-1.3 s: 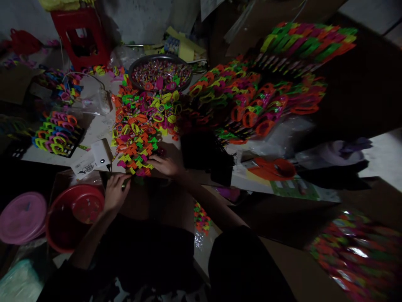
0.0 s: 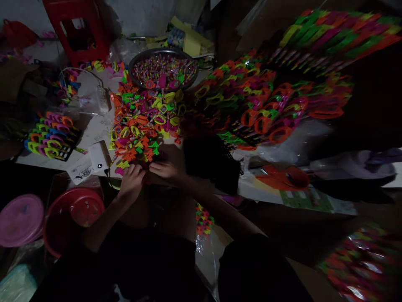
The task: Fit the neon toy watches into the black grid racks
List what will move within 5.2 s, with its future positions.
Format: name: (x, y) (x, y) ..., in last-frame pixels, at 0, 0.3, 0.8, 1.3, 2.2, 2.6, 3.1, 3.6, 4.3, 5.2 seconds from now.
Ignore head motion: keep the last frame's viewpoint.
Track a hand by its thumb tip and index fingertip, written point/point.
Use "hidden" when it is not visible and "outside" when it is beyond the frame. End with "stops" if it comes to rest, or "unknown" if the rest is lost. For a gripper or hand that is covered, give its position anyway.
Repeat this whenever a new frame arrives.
black grid rack with neon watches: (139, 155) (138, 156) (140, 158) (139, 158) (138, 167) stops
left hand: (142, 175)/(146, 173) (144, 175)/(145, 174) (147, 176)/(146, 175) (147, 176)/(147, 177) (131, 186)/(135, 187) (133, 181)/(136, 178) unknown
right hand: (151, 171)/(150, 174) (152, 168)/(149, 171) (148, 169)/(152, 172) (149, 170)/(155, 172) (145, 172)/(155, 174) (146, 171)/(156, 175) (146, 171)/(152, 175) (144, 171)/(150, 174) (146, 183)/(144, 173) (145, 171)/(151, 174)

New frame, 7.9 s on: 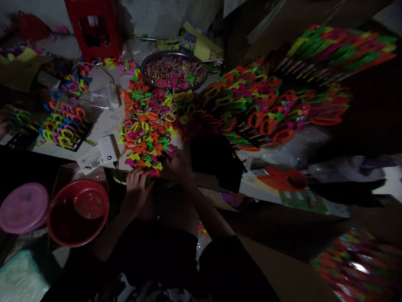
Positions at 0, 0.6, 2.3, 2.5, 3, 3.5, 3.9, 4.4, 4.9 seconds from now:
pink toy watch: (172, 150) (179, 148) (163, 163) (162, 170) (163, 171) hidden hidden hidden hidden
right hand: (168, 158)/(171, 152) (175, 155)/(174, 156) (156, 170)/(157, 168) (156, 172)/(153, 169) (157, 172)/(153, 170) (158, 174)/(152, 171) (163, 176)/(159, 170) (173, 159)/(171, 157) (179, 148)/(179, 144)

